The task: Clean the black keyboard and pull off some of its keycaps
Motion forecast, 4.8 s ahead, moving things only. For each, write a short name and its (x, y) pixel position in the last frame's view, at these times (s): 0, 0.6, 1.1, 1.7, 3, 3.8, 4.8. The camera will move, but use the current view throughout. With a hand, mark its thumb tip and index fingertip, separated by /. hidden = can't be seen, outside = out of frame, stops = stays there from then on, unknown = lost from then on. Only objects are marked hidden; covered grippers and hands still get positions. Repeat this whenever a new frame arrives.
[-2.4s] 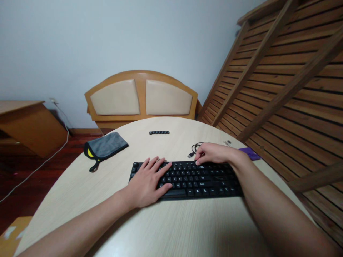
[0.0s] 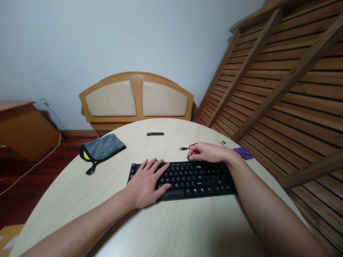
black keycap: (162, 133) (162, 133) (162, 133) (162, 133) (162, 133) (177, 154) (185, 161)
right hand: (189, 160)/(189, 161) (190, 163)/(189, 163) (190, 164)/(189, 163) (190, 165)/(189, 164) (163, 140)/(162, 134) (178, 155)/(178, 155) (186, 164)/(185, 163)

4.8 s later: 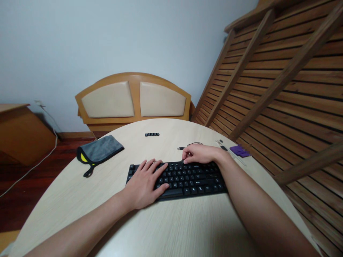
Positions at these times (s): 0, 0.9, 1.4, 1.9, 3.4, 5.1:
black keycap: (146, 135) (146, 135) (146, 135) (146, 135) (146, 135) (154, 164)

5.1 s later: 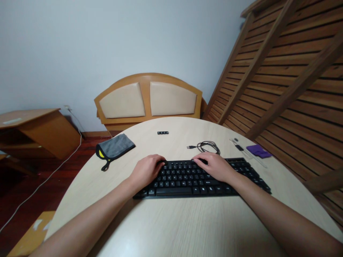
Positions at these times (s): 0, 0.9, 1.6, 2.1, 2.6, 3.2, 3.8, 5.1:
black keycap: (167, 133) (167, 133) (167, 133) (167, 133) (169, 133) (179, 156) (182, 164) (183, 167)
left hand: (163, 163)/(165, 162) (159, 167)/(160, 171) (173, 178)/(168, 160) (176, 182)/(169, 161) (175, 182)/(169, 161) (175, 182)/(168, 161) stops
right hand: (195, 159)/(192, 162) (192, 162)/(190, 166) (190, 161)/(192, 167) (172, 137)/(171, 133) (168, 137)/(169, 133) (181, 157)/(179, 158) (184, 166)/(182, 166) (184, 167)/(182, 167)

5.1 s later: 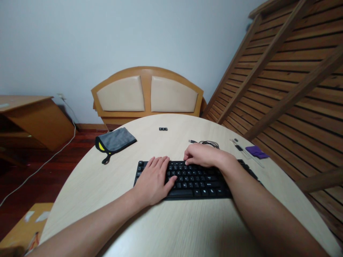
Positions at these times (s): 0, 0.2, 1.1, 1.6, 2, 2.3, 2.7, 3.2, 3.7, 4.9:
black keycap: (166, 129) (166, 129) (166, 129) (166, 129) (171, 137) (176, 146) (179, 158) (179, 161) (181, 163) (183, 163)
right hand: (187, 164)/(185, 164) (187, 165)/(185, 165) (163, 134)/(159, 125) (163, 135)/(163, 131) (173, 140)/(170, 139) (177, 146)/(173, 145) (181, 159)/(175, 159) (181, 162)/(175, 161) (183, 165)/(181, 164) (187, 164)/(181, 162)

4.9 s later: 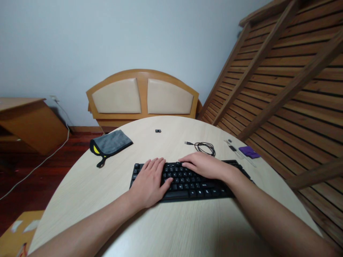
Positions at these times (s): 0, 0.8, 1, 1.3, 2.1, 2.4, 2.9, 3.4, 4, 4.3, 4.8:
black keycap: (156, 131) (156, 131) (156, 131) (156, 131) (160, 143) (167, 161) (169, 163) (169, 164) hidden hidden hidden
left hand: (172, 178)/(167, 162) (170, 163)/(165, 154) (158, 142)/(156, 136) (156, 136)/(156, 130) (160, 143)/(160, 143) (168, 161)/(169, 160) (169, 164)/(171, 163) (170, 163)/(171, 166) (174, 173)/(173, 164) (174, 180)/(171, 161) (175, 180)/(170, 160)
right hand: (182, 166)/(177, 164) (188, 180)/(182, 163) stops

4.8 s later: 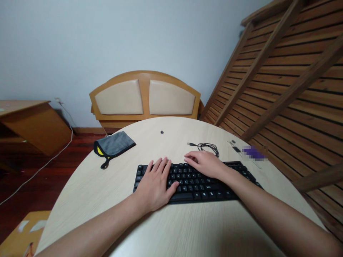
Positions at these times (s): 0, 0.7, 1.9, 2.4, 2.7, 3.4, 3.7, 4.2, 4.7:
black keyboard: (197, 182) (197, 182) (197, 182) (197, 182) (197, 182) (192, 167) stops
black keycap: (162, 132) (162, 132) (175, 165) (175, 165) (175, 165) hidden hidden hidden hidden
left hand: (179, 182)/(173, 161) (178, 181)/(172, 162) (174, 184)/(170, 166) (178, 193)/(170, 167) (181, 207)/(171, 167) (176, 185)/(169, 155) (176, 181)/(170, 154) (130, 149)/(126, 142) (119, 146)/(119, 146)
right hand: (185, 159)/(183, 158) (161, 137)/(161, 132) (177, 166)/(173, 165) (177, 165)/(174, 165) (177, 166)/(175, 165) (198, 167)/(198, 152) (202, 165)/(201, 152) stops

